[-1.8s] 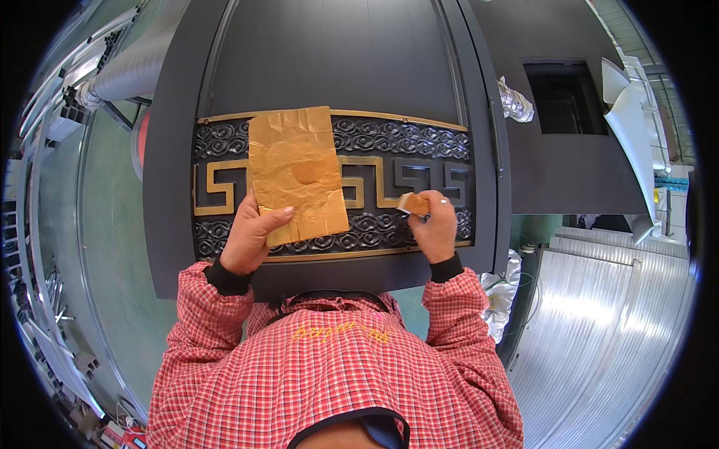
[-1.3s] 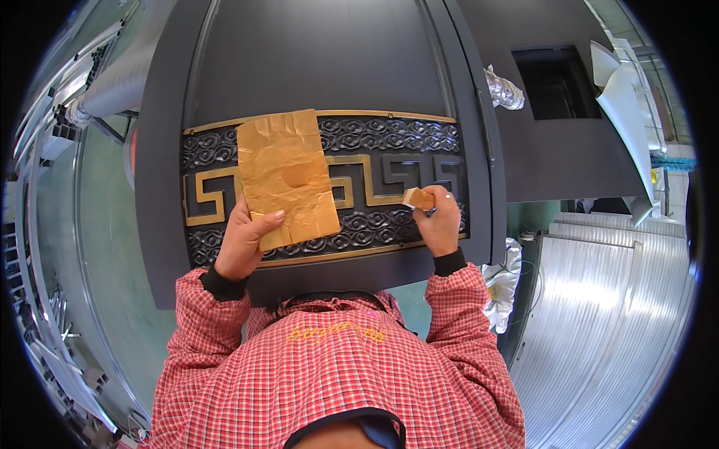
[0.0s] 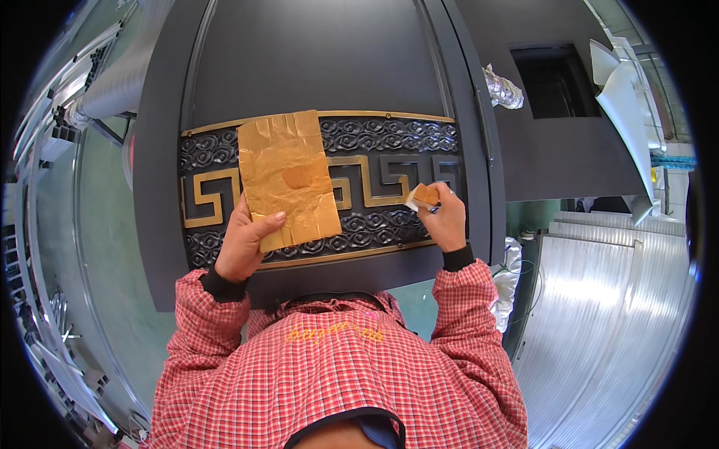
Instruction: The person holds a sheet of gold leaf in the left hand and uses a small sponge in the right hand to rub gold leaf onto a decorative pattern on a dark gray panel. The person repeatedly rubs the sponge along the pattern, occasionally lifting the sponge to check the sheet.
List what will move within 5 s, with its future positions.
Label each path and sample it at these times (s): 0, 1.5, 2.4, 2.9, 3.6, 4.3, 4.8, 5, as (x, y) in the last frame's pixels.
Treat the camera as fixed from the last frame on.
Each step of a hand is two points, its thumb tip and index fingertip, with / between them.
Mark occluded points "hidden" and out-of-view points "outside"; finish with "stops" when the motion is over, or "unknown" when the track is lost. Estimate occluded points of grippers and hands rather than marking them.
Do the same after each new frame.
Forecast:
gold leaf sheet: (288, 180) (323, 188) (311, 183) (310, 180) (308, 182) (312, 182) stops
small gold-stained sponge: (424, 198) (419, 176) (399, 155) (399, 159) (423, 155) (434, 155) (436, 182) (435, 160)
left hand: (282, 214)/(276, 181) (312, 220)/(308, 183) (305, 216)/(299, 182) stops
right hand: (419, 205)/(427, 192) (414, 187)/(425, 168) (399, 166)/(405, 153) (399, 171)/(405, 156) (419, 163)/(427, 150) (428, 162)/(438, 150) (433, 185)/(440, 172) (431, 168)/(440, 157)

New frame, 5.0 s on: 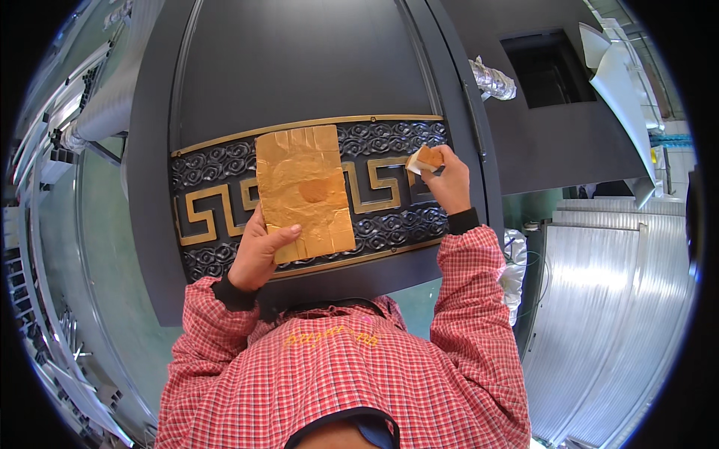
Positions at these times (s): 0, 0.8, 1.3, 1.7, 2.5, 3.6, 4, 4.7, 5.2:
gold leaf sheet: (303, 193) (311, 195) (342, 200) (364, 207) (340, 195) (339, 194) (336, 195) (312, 224) (379, 229)
small gold-stained sponge: (425, 161) (439, 195) (443, 196) (409, 220) (451, 183) (458, 200) (447, 196) (523, 216) (555, 213)
left hand: (297, 227)/(291, 195) (305, 230)/(300, 196) (332, 232)/(327, 194) (351, 237)/(348, 199) (331, 224)/(326, 191) (330, 224)/(325, 191) (328, 226)/(323, 192) (304, 258)/(299, 225) (376, 259)/(367, 235)
right hand: (421, 169)/(430, 157) (435, 204)/(443, 189) (436, 206)/(451, 189) (413, 227)/(417, 208) (447, 190)/(460, 178) (452, 206)/(461, 196) (443, 205)/(454, 192) (514, 220)/(528, 210) (549, 220)/(559, 205)

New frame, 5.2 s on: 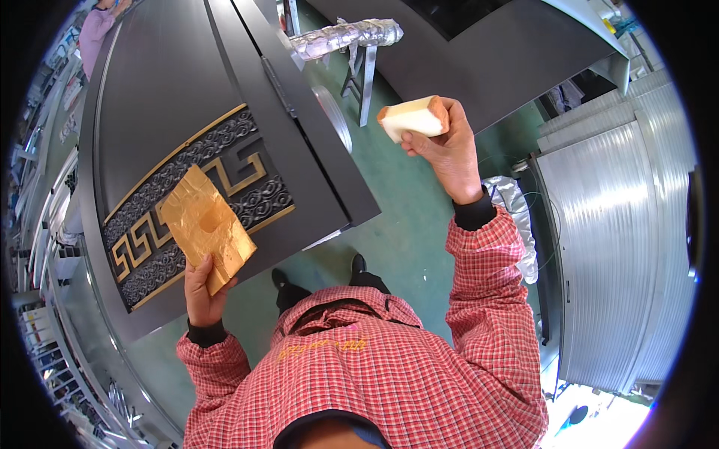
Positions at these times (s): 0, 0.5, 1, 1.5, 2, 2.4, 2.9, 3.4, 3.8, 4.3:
gold leaf sheet: (206, 227) (276, 169) (319, 168) (292, 182) (319, 259) (352, 253) (345, 252) (348, 250) (355, 252) (362, 255)
small gold-stained sponge: (413, 118) (425, 87) (334, 95) (288, 133) (225, 117) (247, 134) (258, 132) (257, 134) (265, 182) (257, 198)
left hand: (202, 254)/(202, 235) (285, 202)/(266, 181) (350, 178)/(306, 177) (330, 187)/(286, 202) (348, 235)/(331, 266) (374, 221)/(367, 255) (365, 220)/(362, 252) (367, 219)/(365, 251) (372, 221)/(371, 255) (378, 225)/(379, 256)
right hand: (402, 131)/(420, 104) (420, 100)/(421, 77) (347, 104)/(326, 89) (294, 122)/(270, 127) (233, 111)/(215, 121) (246, 129)/(243, 142) (249, 135)/(251, 144) (248, 135)/(249, 146) (259, 180)/(257, 192) (253, 195)/(255, 207)

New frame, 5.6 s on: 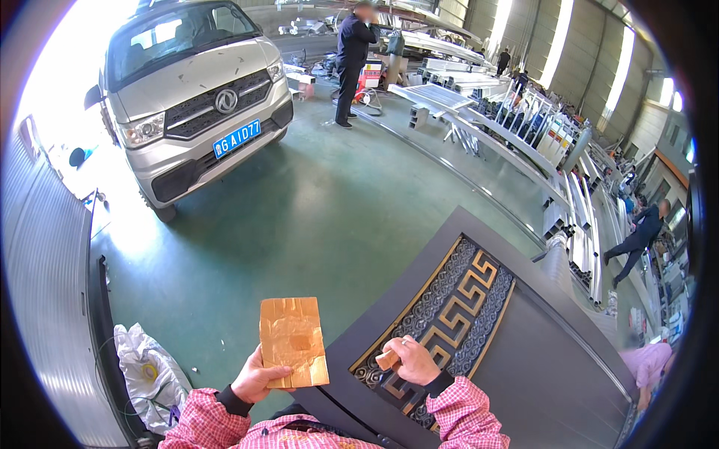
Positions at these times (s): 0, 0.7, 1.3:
gold leaf sheet: (292, 341) (278, 345) (275, 342)
left hand: (288, 370)/(281, 339) (272, 371)/(265, 345) (269, 367)/(263, 344)

